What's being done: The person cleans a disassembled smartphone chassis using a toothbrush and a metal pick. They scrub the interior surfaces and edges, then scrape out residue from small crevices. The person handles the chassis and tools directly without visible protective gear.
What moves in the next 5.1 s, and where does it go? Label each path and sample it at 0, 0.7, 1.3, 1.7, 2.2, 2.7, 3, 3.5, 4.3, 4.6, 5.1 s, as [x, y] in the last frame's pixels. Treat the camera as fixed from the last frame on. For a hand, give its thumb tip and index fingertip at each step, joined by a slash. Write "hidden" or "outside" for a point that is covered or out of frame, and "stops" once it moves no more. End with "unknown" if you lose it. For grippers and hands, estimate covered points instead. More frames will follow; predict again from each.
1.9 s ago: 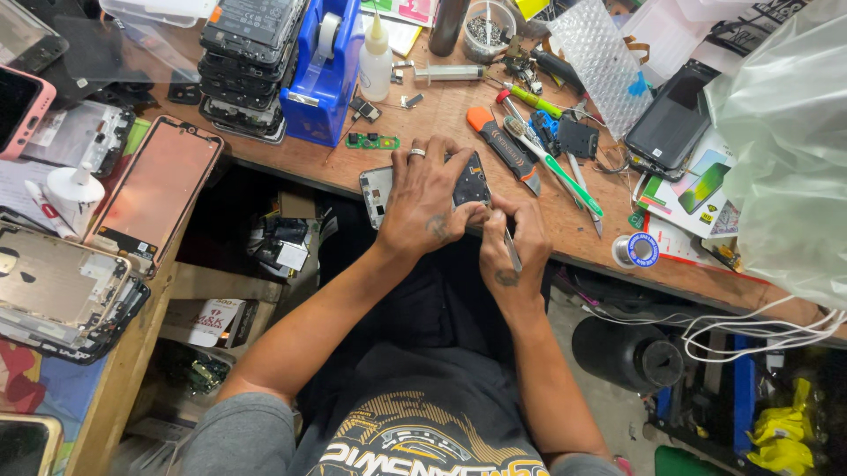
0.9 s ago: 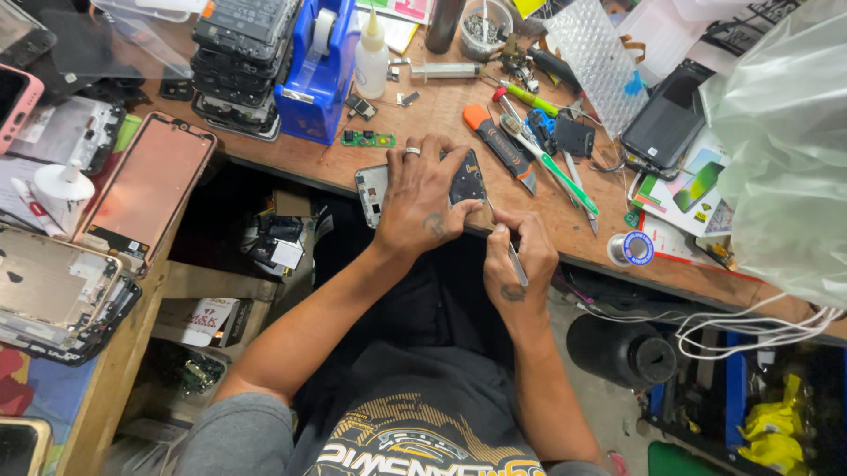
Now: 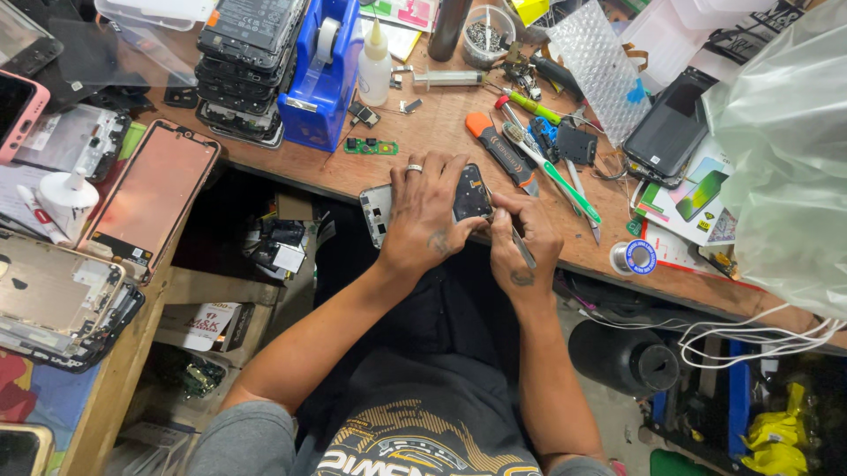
gray smartphone chassis: [426, 204] [425, 205] [424, 205] [424, 205] [425, 205] [424, 208] [428, 213] [444, 186] [440, 171] stops
metal pick: [513, 231] [510, 232] [502, 228] [504, 233] [505, 224] [505, 216] [521, 220] [530, 243] [524, 256] [515, 242] [526, 250]
small green circuit board: [371, 145] [371, 145] [371, 145] [371, 145] [371, 145] [371, 145] [371, 145] [371, 145] [383, 132] stops
left hand: [480, 223]/[465, 154] [479, 224]/[466, 164] [476, 216]/[468, 164] [473, 222]/[466, 165] [474, 225]/[466, 170] [473, 228]/[467, 172] [477, 240]/[477, 164] [502, 224]/[490, 181] [476, 204]/[464, 164] [470, 203]/[466, 164] [469, 206]/[464, 169]
right hand: [502, 209]/[499, 196] [498, 209]/[494, 195] [491, 198]/[489, 185] [493, 208]/[491, 195] [495, 196]/[490, 187] [494, 193]/[490, 179] [509, 206]/[503, 191] [524, 224]/[522, 212] [516, 235]/[511, 223] [503, 218]/[500, 206] [515, 231]/[508, 219]

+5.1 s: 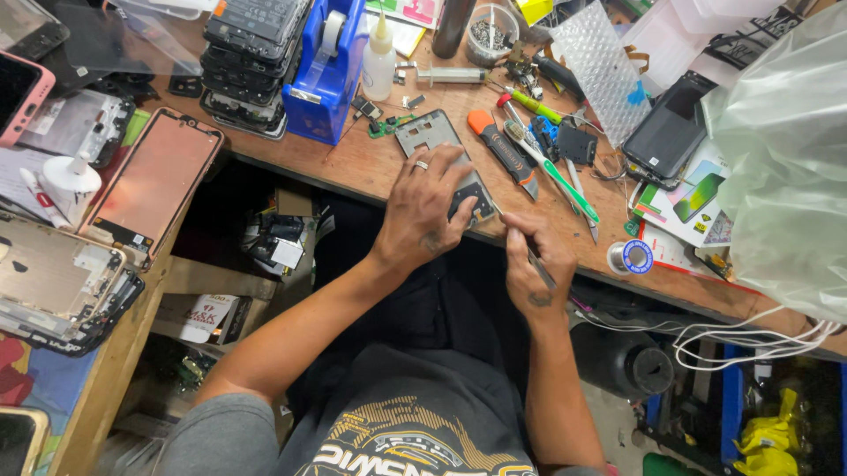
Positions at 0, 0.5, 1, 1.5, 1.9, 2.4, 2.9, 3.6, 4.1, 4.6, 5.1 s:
metal pick: [527, 247] [526, 263] [513, 263] [509, 254] [494, 209] [515, 268] [497, 228] [506, 251] [506, 244] [493, 202] [508, 246]
left hand: [471, 203]/[468, 166] [470, 200]/[475, 175] [470, 199]/[474, 175] [466, 204]/[467, 158] [467, 204]/[469, 161] [468, 202]/[466, 144] stops
right hand: [516, 228]/[509, 216] [516, 246]/[511, 232] [506, 237]/[505, 223] [498, 225]/[496, 214] [485, 191]/[483, 181] [509, 250]/[506, 235] [488, 213]/[488, 196] [495, 232]/[495, 215] [496, 226]/[496, 208] [484, 194]/[481, 173] [496, 227]/[495, 209]

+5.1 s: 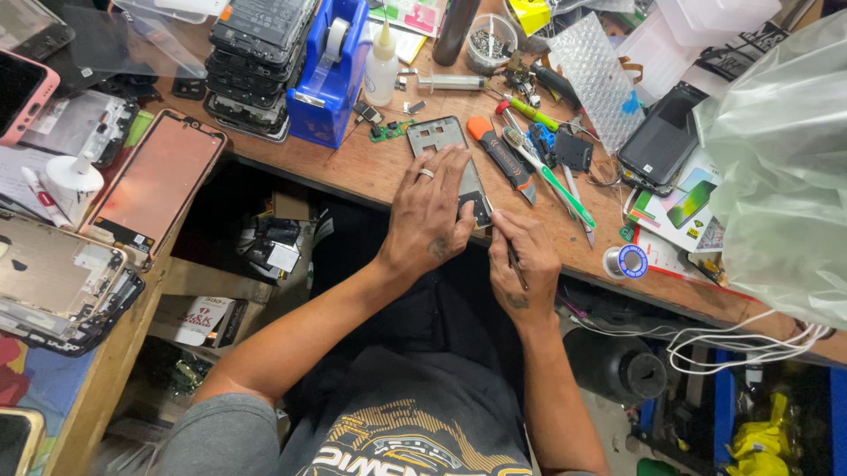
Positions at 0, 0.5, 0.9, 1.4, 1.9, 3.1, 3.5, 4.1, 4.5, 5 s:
metal pick: [510, 247] [498, 214] [505, 241] [494, 191] [500, 226] [506, 209] [509, 219] [495, 195] [499, 216] [490, 168]
left hand: [467, 205]/[464, 146] [467, 204]/[464, 149] [466, 205]/[462, 147] [466, 210]/[460, 151] [469, 212]/[462, 183] [472, 211]/[465, 180] [472, 212]/[464, 180] [470, 212]/[466, 178] [469, 210]/[464, 182] [467, 214]/[464, 174]
right hand: [497, 228]/[496, 210] [488, 199]/[487, 181] [495, 225]/[494, 208] [482, 176]/[479, 161] [489, 211]/[488, 191] [498, 195]/[495, 180] [498, 202]/[495, 186] [483, 177]/[481, 164] [491, 201]/[490, 188] [477, 153]/[476, 137]

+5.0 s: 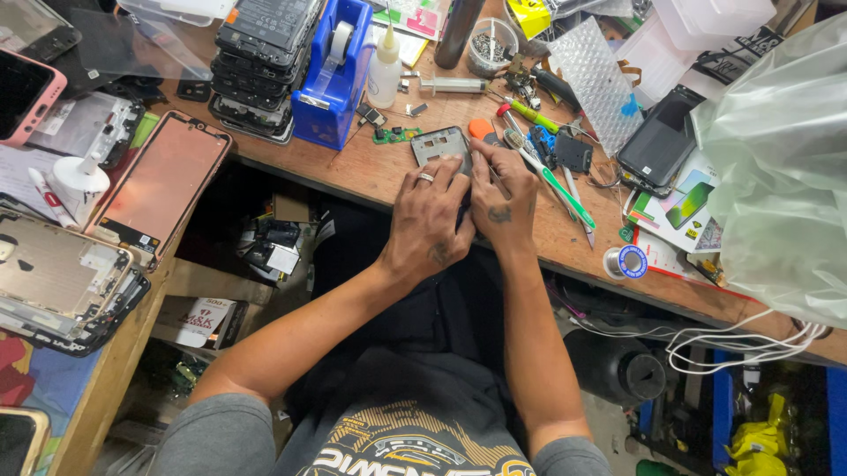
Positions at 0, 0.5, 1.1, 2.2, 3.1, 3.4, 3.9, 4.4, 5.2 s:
gray smartphone chassis: [447, 186] [446, 184] [452, 202] [453, 200] [434, 193] stops
metal pick: [491, 169] [491, 159] [505, 186] [509, 179] [522, 226] [524, 215] [526, 225] [502, 188] [516, 216]
orange and black utility knife: [492, 141] [492, 141] [504, 153] [503, 144] [514, 161] stops
left hand: [468, 215]/[465, 175] [470, 212]/[466, 174] [470, 218]/[467, 198] [469, 218]/[461, 202] [468, 216]/[475, 188] stops
right hand: [478, 154]/[476, 139] [478, 145]/[475, 133] [489, 167]/[485, 157] [491, 165]/[487, 153] [513, 209]/[509, 194] [509, 197]/[505, 185] [516, 213]/[513, 196] [486, 173]/[484, 159] [499, 201]/[496, 179]

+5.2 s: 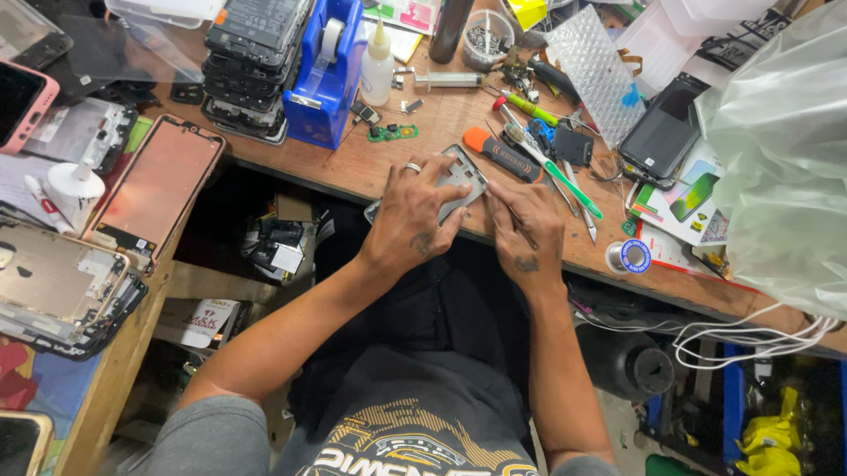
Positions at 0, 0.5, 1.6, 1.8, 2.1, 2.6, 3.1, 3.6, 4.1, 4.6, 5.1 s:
metal pick: [511, 214] [515, 210] [520, 213] [505, 196] [512, 200] [493, 220] [493, 222] [489, 210] [510, 209] [519, 237] [504, 228]
left hand: [461, 214]/[468, 186] [461, 213]/[467, 185] [463, 219]/[470, 193] [462, 223]/[470, 197] stops
right hand: [494, 199]/[491, 177] [497, 197]/[496, 179] [499, 198]/[497, 182] [490, 182]/[489, 163] [497, 188]/[496, 171] [481, 205]/[479, 181] [482, 205]/[478, 179] [480, 198]/[478, 178] [494, 190]/[493, 175] [509, 218]/[506, 206] [493, 204]/[492, 193]

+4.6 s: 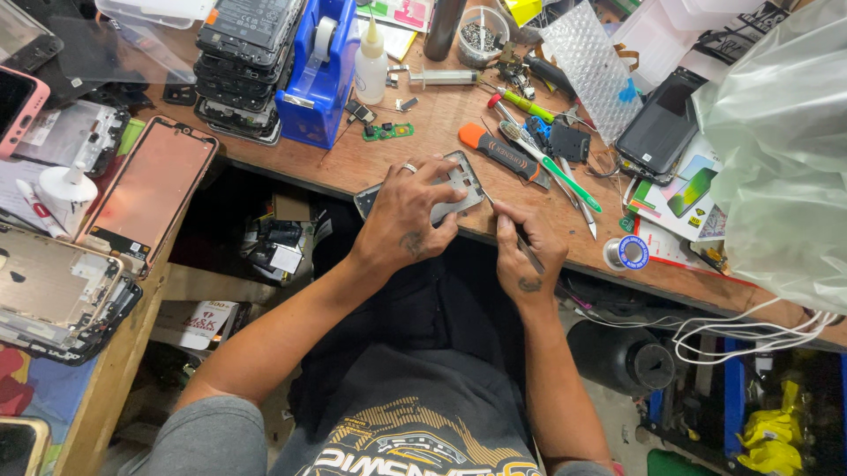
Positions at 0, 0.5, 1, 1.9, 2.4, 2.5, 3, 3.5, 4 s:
metal pick: [515, 233] [499, 224] [501, 208] [498, 227] [498, 230] [499, 239] [497, 238] [551, 222] [537, 195]
left hand: [454, 216]/[460, 197] [452, 216]/[461, 196] [449, 218]/[457, 196] [453, 215]/[459, 194] [450, 213]/[458, 191] [450, 214]/[457, 194] [451, 212]/[460, 192] [456, 219]/[450, 183] [409, 235]/[366, 175]
right hand: [504, 214]/[502, 201] [488, 199]/[487, 188] [488, 186]/[485, 174] [481, 215]/[480, 194] [480, 210]/[482, 193] [483, 217]/[481, 202] [483, 219]/[481, 204] [531, 214]/[544, 210] [537, 219]/[545, 185]

